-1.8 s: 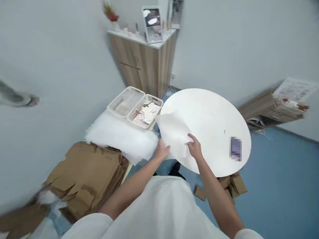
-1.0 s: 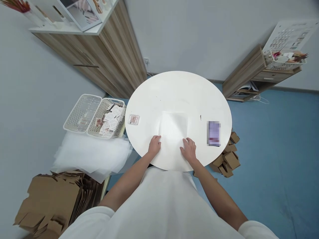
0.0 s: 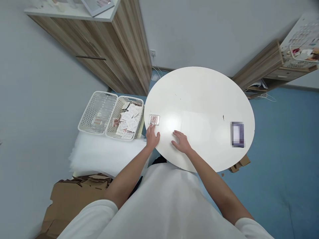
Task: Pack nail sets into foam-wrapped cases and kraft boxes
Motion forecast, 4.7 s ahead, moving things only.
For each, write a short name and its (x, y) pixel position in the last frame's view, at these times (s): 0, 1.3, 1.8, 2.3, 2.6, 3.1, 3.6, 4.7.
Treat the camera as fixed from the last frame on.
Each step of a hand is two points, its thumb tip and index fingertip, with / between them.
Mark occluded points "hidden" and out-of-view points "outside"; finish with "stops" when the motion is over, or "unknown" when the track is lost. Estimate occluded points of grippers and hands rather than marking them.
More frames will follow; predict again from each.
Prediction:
clear plastic nail set case: (154, 120) (194, 143) (195, 150) (192, 150) (192, 150) (195, 151) (196, 153) hidden
left hand: (158, 133)/(156, 125) (185, 151)/(189, 146) (187, 156)/(190, 152) (187, 158)/(190, 151) (189, 160)/(192, 151) (188, 152)/(192, 150) (190, 155)/(192, 151) (192, 152)/(196, 145)
right hand: (173, 142)/(172, 133) (203, 156)/(199, 146) (203, 160)/(198, 153) (195, 157)/(193, 151) (196, 155)/(194, 151) (196, 160)/(196, 148) (203, 159)/(200, 154) (204, 147)/(201, 145)

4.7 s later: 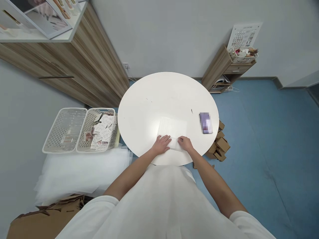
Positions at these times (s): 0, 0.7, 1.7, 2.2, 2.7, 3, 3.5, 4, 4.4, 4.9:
white foam wrapping sheet: (172, 134) (170, 141) (169, 137) (169, 137) (169, 137) (169, 137) (167, 136) (166, 137) (161, 139) (161, 139)
left hand: (169, 148)/(172, 141) (170, 155)/(170, 148) (159, 141)/(155, 144) (159, 141)/(155, 134) (168, 149)/(171, 143) (168, 149)/(171, 142) (168, 153)/(173, 142) (168, 153)/(172, 145) (155, 146)/(147, 142) (155, 144)/(155, 145)
right hand: (179, 141)/(177, 140) (174, 155)/(173, 149) (179, 138)/(178, 139) (179, 139)/(179, 135) (179, 140)/(183, 134) (179, 142)/(181, 136) (175, 140)/(176, 140) (175, 142)/(174, 135) (169, 146)/(168, 137) (168, 147)/(166, 138)

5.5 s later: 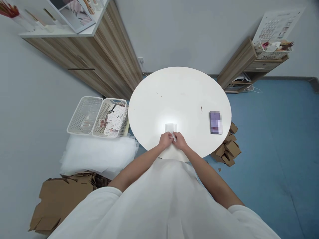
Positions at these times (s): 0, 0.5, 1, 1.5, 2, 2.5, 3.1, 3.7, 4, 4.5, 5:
white foam wrapping sheet: (171, 131) (171, 131) (171, 133) (170, 143) (169, 137) (171, 134) (164, 132) (139, 115) stops
left hand: (173, 140)/(172, 137) (170, 141)/(172, 135) (171, 142)/(172, 132) (168, 153)/(171, 142) (168, 140)/(167, 136) (167, 137)/(163, 134) (160, 137)/(159, 136) (135, 121)/(135, 118) (135, 121)/(135, 117) (135, 126)/(132, 123) (135, 153)/(135, 150)
right hand: (172, 141)/(172, 134) (174, 140)/(174, 133) (174, 145)/(170, 136) (175, 152)/(171, 146) (173, 136)/(171, 134) (174, 143)/(173, 136) (168, 140)/(167, 133) (141, 122)/(142, 118) (141, 123)/(142, 118) (143, 124)/(147, 118) (139, 144)/(139, 142)

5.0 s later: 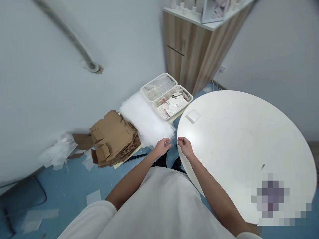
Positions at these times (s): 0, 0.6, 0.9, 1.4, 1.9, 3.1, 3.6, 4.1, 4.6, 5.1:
kraft cardboard mailer box: (111, 136) (111, 136) (113, 135) (107, 134) (104, 135) (148, 133) (211, 157) (215, 157) (218, 154) (217, 153)
left hand: (171, 145)/(171, 142) (122, 148)/(120, 143) (115, 152)/(115, 150) (113, 153)/(115, 151) (102, 154)/(109, 152) (130, 147)/(129, 137) (183, 150)/(185, 146) (193, 145)/(195, 143) (199, 152)/(202, 139) (197, 162)/(205, 157)
right hand: (179, 141)/(178, 139) (131, 137)/(132, 129) (130, 132)/(130, 128) (123, 129)/(126, 128) (111, 146)/(120, 136) (167, 150)/(170, 138) (233, 190)/(228, 183) (231, 190)/(230, 182) (230, 182)/(238, 182) (241, 160)/(241, 160)

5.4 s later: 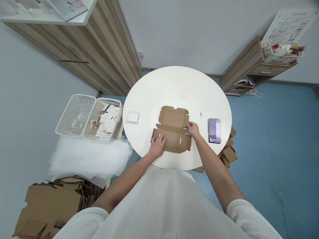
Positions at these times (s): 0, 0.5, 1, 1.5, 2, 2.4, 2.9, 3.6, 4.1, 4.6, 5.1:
kraft cardboard mailer box: (172, 130) (172, 131) (171, 130) (168, 132) (168, 134) (168, 134) (167, 136) (168, 133) (170, 132) stops
left hand: (163, 150)/(167, 139) (165, 147)/(168, 131) (164, 150)/(164, 131) (150, 141)/(152, 136) (149, 141)/(152, 138) (158, 142)/(158, 136) (153, 142)/(156, 139) (160, 152)/(160, 131) (163, 152)/(161, 130) (164, 154)/(162, 131) (165, 148)/(158, 134)
right hand: (187, 124)/(185, 125) (186, 130)/(185, 129) (172, 150)/(175, 131) (173, 151)/(174, 133) (173, 153)/(174, 135) (171, 153)/(173, 135) unknown

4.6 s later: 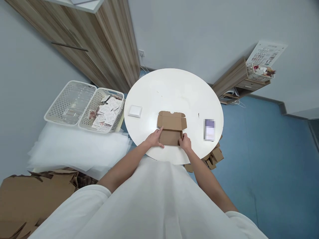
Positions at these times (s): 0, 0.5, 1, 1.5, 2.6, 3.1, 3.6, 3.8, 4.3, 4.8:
white foam wrapping sheet: (135, 111) (135, 111) (135, 111) (135, 111) (137, 114) (166, 123) (179, 130) stops
kraft cardboard mailer box: (171, 129) (173, 129) (181, 122) stops
left hand: (164, 148)/(163, 127) (166, 143)/(159, 129) (172, 139)/(169, 128) (171, 140)/(165, 128) (133, 118)/(133, 113) (159, 127)/(159, 122) (177, 136)/(177, 132) (176, 138)/(175, 135) (178, 137)/(176, 136) (169, 109)/(170, 114)
right hand: (181, 140)/(181, 137) (178, 141)/(183, 136) (184, 139)/(188, 133) (187, 142)/(194, 134) (140, 116)/(142, 116) (168, 127)/(170, 126) (183, 135)/(182, 132) (182, 137)/(180, 133) (181, 136)/(180, 134) (203, 116)/(196, 119)

